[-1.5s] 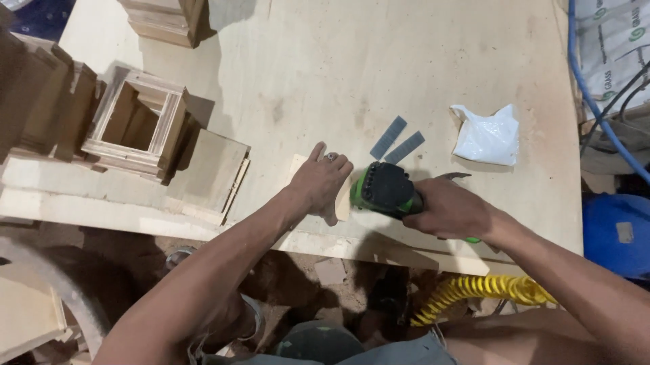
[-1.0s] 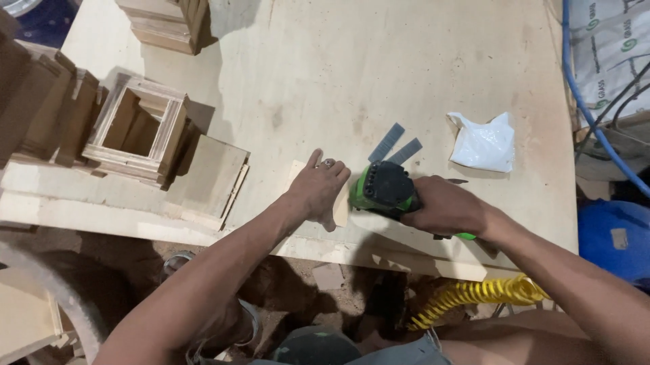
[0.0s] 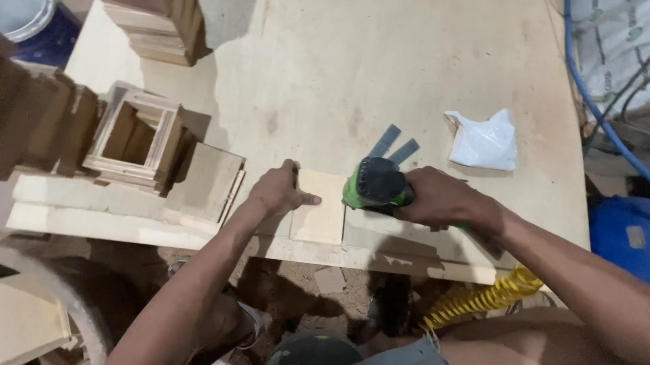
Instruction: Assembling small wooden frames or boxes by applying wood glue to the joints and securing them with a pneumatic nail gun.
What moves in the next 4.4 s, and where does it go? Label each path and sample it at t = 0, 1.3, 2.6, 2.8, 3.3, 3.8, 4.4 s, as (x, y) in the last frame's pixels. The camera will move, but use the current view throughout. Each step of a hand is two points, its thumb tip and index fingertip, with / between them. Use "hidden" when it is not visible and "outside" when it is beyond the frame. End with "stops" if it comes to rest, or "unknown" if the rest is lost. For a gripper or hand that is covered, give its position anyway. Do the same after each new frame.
green and black pneumatic nail gun: (384, 188) (385, 211) (373, 166) (370, 164) (371, 169) (363, 185) (489, 162)
small wooden box with plywood base: (318, 207) (320, 212) (308, 189) (308, 187) (309, 187) (307, 188) (312, 188)
left hand: (323, 201)/(297, 173) (324, 208)/(317, 164) (307, 181)/(287, 173) (306, 180)/(287, 173) (306, 180)/(288, 173) (306, 181)/(287, 174) (309, 184)/(270, 158)
right hand: (387, 218)/(401, 215) (391, 237)/(413, 234) (371, 192)/(389, 196) (367, 190)/(378, 187) (364, 204)/(375, 189) (360, 215)/(370, 208) (492, 189)/(498, 175)

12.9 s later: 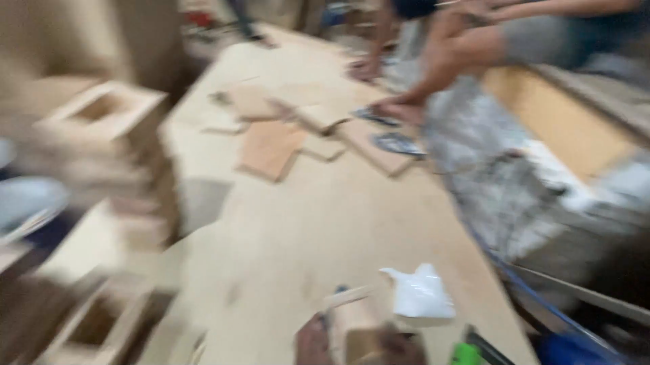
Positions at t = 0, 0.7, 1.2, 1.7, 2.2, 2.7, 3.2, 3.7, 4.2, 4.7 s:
small wooden box with plywood base: (353, 319) (179, 86) (210, 213) (198, 214) stops
white plastic glue bag: (420, 294) (420, 294) (420, 294) (420, 294) (420, 294) (420, 294) (415, 303) (440, 288) (420, 294) (411, 312)
open rectangular plywood frame: (96, 324) (96, 324) (96, 324) (96, 324) (96, 324) (150, 326) (288, 348) (311, 344) outside outside
left hand: (323, 326)/(322, 319) (306, 338)/(292, 330) unknown
right hand: (401, 344)/(392, 334) (199, 82)/(203, 90) (215, 210)/(222, 212) (203, 222)/(221, 215) (411, 293)/(418, 266) (387, 294)/(404, 252) (409, 294)/(410, 289) (453, 259)/(447, 264) (464, 255)/(445, 269) (421, 273)/(433, 285)

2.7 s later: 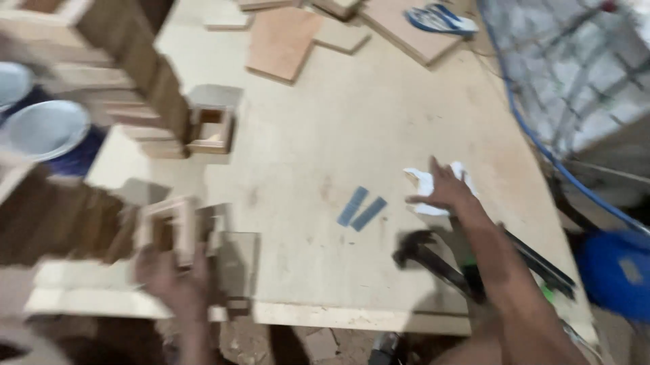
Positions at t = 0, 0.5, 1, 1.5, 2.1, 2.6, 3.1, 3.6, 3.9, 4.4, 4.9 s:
white plastic glue bag: (439, 191) (438, 211) (457, 195) (420, 204) (406, 223) (388, 236) (376, 238) (384, 239) (383, 236) (381, 239) (376, 245)
open rectangular plywood frame: (168, 233) (299, 251) (319, 249) (302, 274) (290, 291) (285, 260) (288, 243) (281, 233) (277, 235) (269, 235) (262, 268)
left hand: (203, 239)/(170, 239) (302, 275)/(276, 253) (317, 275)/(280, 224) (239, 266)/(281, 218) (227, 262)/(288, 211) (264, 228)/(264, 231) (242, 234)/(244, 229) (228, 238)/(230, 239) (220, 242)/(232, 234) (213, 245)/(219, 251) (244, 241)/(263, 224)
right hand: (409, 201)/(433, 158) (435, 201)/(438, 196) (484, 162)/(475, 169) (489, 156)/(465, 174) (432, 180)/(445, 194) (400, 202)/(413, 206) (390, 198)/(402, 208) (394, 197)/(402, 213) (392, 206)/(393, 219) (382, 209)/(387, 226) (377, 216)/(386, 234)

